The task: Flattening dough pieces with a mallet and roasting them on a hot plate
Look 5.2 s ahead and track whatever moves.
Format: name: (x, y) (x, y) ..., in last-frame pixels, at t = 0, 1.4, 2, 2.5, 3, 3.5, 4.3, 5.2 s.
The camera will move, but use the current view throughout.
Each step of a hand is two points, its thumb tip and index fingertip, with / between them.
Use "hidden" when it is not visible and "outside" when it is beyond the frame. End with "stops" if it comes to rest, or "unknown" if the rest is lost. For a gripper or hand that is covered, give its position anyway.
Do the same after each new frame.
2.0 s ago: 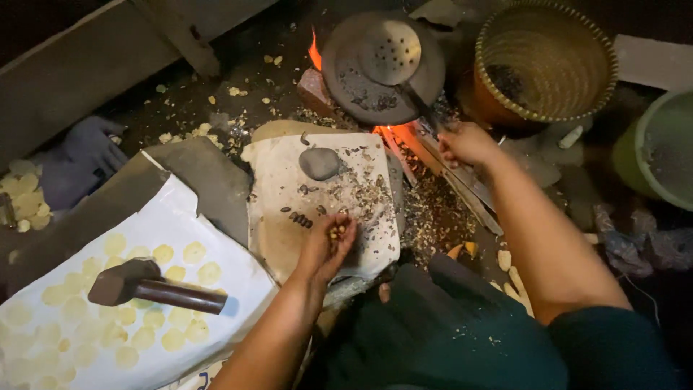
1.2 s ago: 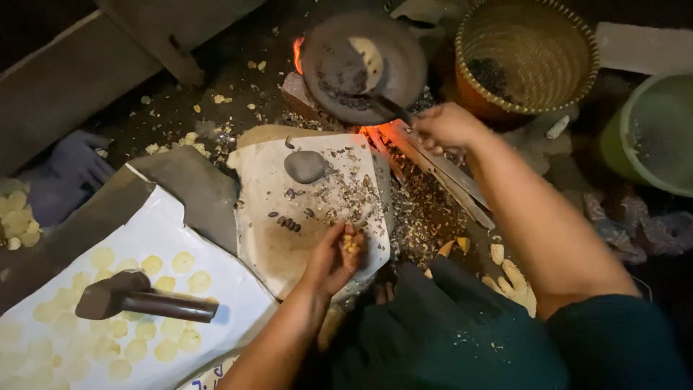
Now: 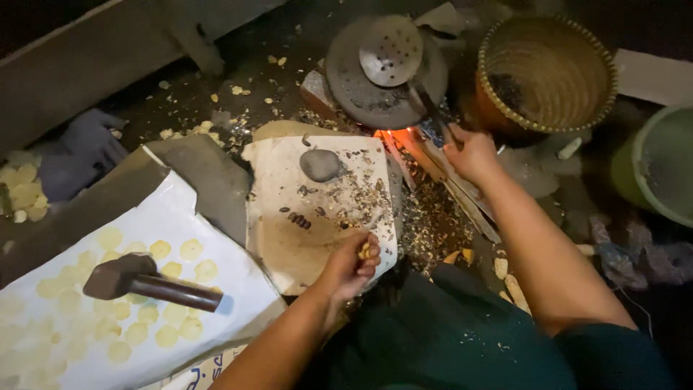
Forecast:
dark square-headed mallet: (145, 284) (196, 239) (139, 217) (126, 206) (157, 227) (50, 243) (123, 227) (129, 228)
perforated metal ladle: (415, 89) (318, 108) stops
handful of yellow kernels: (365, 251) hidden outside stops
left hand: (368, 233)/(372, 240) (108, 256)/(108, 251) (143, 235)/(115, 211) (89, 267)/(81, 264) (119, 257)/(110, 259) (133, 238)/(124, 234) (88, 279)/(76, 278) (116, 242)/(116, 235)
right hand: (445, 149)/(448, 135) (204, 256)/(229, 239) (164, 240)/(171, 223) (146, 227)/(172, 211) (173, 242)/(193, 218) (70, 249)/(83, 246) (153, 240)/(172, 222) (153, 242)/(174, 223)

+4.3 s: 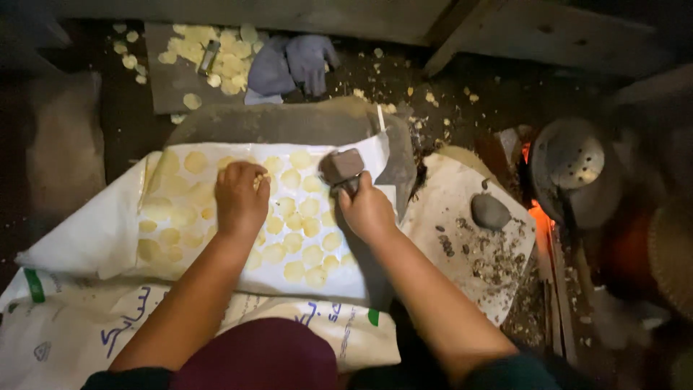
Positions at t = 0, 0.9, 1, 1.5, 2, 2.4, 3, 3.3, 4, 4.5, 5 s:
dark square-headed mallet: (345, 171) (352, 177) (357, 159) (335, 170) (373, 198) (443, 130) (364, 172) (387, 158) (379, 163) (383, 151) (396, 150)
left hand: (268, 184)/(264, 178) (304, 169)/(309, 164) (310, 169)/(314, 159) (279, 182)/(270, 165) (276, 171)/(278, 168) (343, 177)/(345, 150) (249, 192)/(247, 187) (293, 172)/(296, 174) (273, 160)/(276, 156) (258, 205)/(254, 197) (344, 192)/(350, 173)
right hand: (346, 194)/(365, 189) (349, 196)/(366, 191) (353, 187)/(370, 184) (335, 188)/(354, 181) (366, 214)/(384, 214) (421, 159)/(427, 163) (359, 195)/(382, 185) (377, 180)/(391, 181) (372, 183)/(392, 182) (376, 175)/(393, 170) (386, 176)/(401, 178)

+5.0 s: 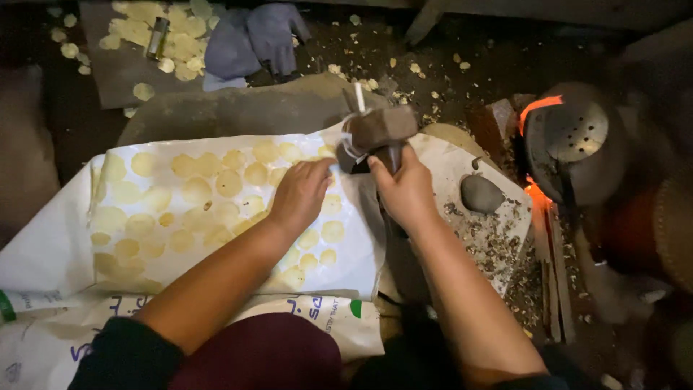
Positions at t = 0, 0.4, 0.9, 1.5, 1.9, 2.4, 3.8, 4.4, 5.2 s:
dark square-headed mallet: (381, 134) (354, 167) (375, 143) (341, 199) (344, 200) (418, 141) (336, 217) (340, 207) (340, 207)
perforated metal ladle: (565, 172) (565, 172) (565, 172) (565, 172) (565, 172) (565, 172) (565, 172) (565, 172) (580, 205)
white plastic sheet with yellow discs: (219, 212) (219, 212) (227, 221) (219, 204) (207, 206) (207, 206) (243, 185) (359, 188) (359, 188)
cluster of dark roasted seeds: (440, 236) (440, 236) (440, 236) (440, 236) (440, 236) (440, 236) (440, 236) (454, 240) (447, 236)
left hand: (327, 182)/(332, 161) (297, 161)/(302, 137) (245, 212)/(212, 174) (227, 183)/(217, 168) (240, 177)/(238, 178) (326, 159)/(324, 152) (230, 178)/(176, 135) (418, 263)/(465, 240) (462, 245)/(468, 234)
right hand: (370, 164)/(388, 165) (349, 194)/(370, 186) (364, 172)/(387, 162) (343, 218)/(361, 207) (343, 220)/(361, 209) (382, 170)/(391, 164) (347, 243)/(361, 231) (582, 240)/(570, 256) (600, 243)/(590, 249)

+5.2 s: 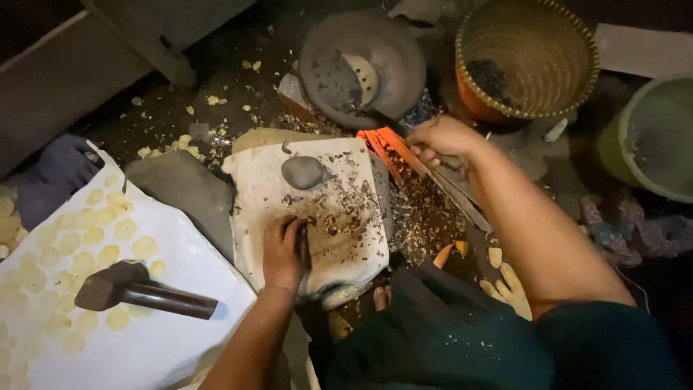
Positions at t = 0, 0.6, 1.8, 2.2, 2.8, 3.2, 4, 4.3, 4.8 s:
round grey stone: (303, 172) (303, 172) (303, 172) (315, 200) (311, 222) (309, 224) (314, 220) (296, 225) (313, 217)
perforated metal ladle: (383, 117) (408, 82) (375, 99) stops
cluster of dark roasted seeds: (303, 225) hidden (289, 237) (295, 240) hidden hidden (294, 233) hidden hidden
left hand: (308, 229)/(304, 217) (302, 235)/(299, 218) (292, 239)/(289, 230) (304, 238)/(295, 231) (291, 243)/(282, 230) (284, 236)/(282, 231) (300, 234)/(293, 229) (282, 240)/(279, 228) (283, 236)/(281, 231)
right hand: (415, 138)/(413, 148) (429, 136)/(436, 116) (316, 228)/(315, 214) (311, 214)/(309, 189) (310, 238)/(305, 213) (310, 242)/(305, 221) (314, 236)/(309, 213) (299, 237)/(289, 212) (308, 230)/(308, 207)

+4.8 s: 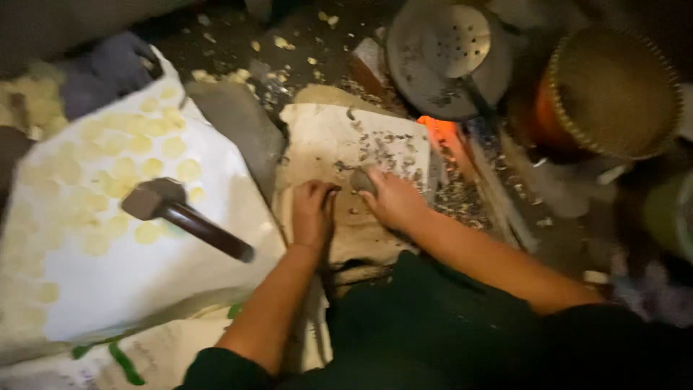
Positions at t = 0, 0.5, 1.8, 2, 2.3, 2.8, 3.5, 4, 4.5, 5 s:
round grey stone: (364, 182) (352, 185) (361, 166) (359, 166) (357, 164) (379, 146) stops
left hand: (334, 190)/(333, 185) (330, 195)/(327, 179) (324, 187)/(319, 175) (324, 183)/(321, 178) (333, 180)/(323, 168) (326, 183)/(321, 169) (344, 209)/(349, 196) (340, 213)/(346, 194) (339, 219)/(338, 199) (328, 206)/(330, 187)
right hand: (359, 192)/(363, 170) (353, 197)/(347, 168) (360, 177)/(361, 151) (358, 178)/(363, 158) (358, 180)/(356, 151) (360, 192)/(357, 184) (368, 185)/(365, 179) (360, 187)/(355, 178) (338, 190)/(335, 179) (344, 211)/(340, 199)

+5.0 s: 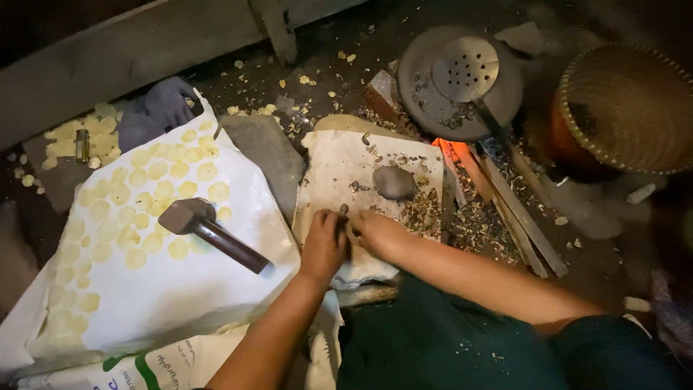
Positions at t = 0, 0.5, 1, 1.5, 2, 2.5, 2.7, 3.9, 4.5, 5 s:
dark square-headed mallet: (208, 230) (208, 230) (208, 230) (208, 230) (208, 230) (239, 205) (256, 189) (239, 144) (251, 122) (261, 168)
handful of yellow kernels: hidden hidden (363, 226) hidden hidden hidden hidden hidden (172, 225) hidden
left hand: (343, 235)/(344, 217) (353, 212)/(359, 219) (362, 202)/(370, 219) (380, 230)/(389, 236) (132, 238)/(135, 230) (184, 209)/(187, 200) (218, 191)/(222, 184) (182, 208)/(174, 203) (248, 180)/(244, 177) (175, 228)/(163, 218)
right hand: (358, 241)/(354, 229) (356, 245)/(351, 243) (487, 217)/(501, 208) (463, 219)/(466, 214) (264, 256)/(273, 245) (231, 227)/(252, 207) (248, 210)/(271, 201) (230, 167)/(253, 154) (235, 154)/(256, 159) (251, 187)/(278, 173)

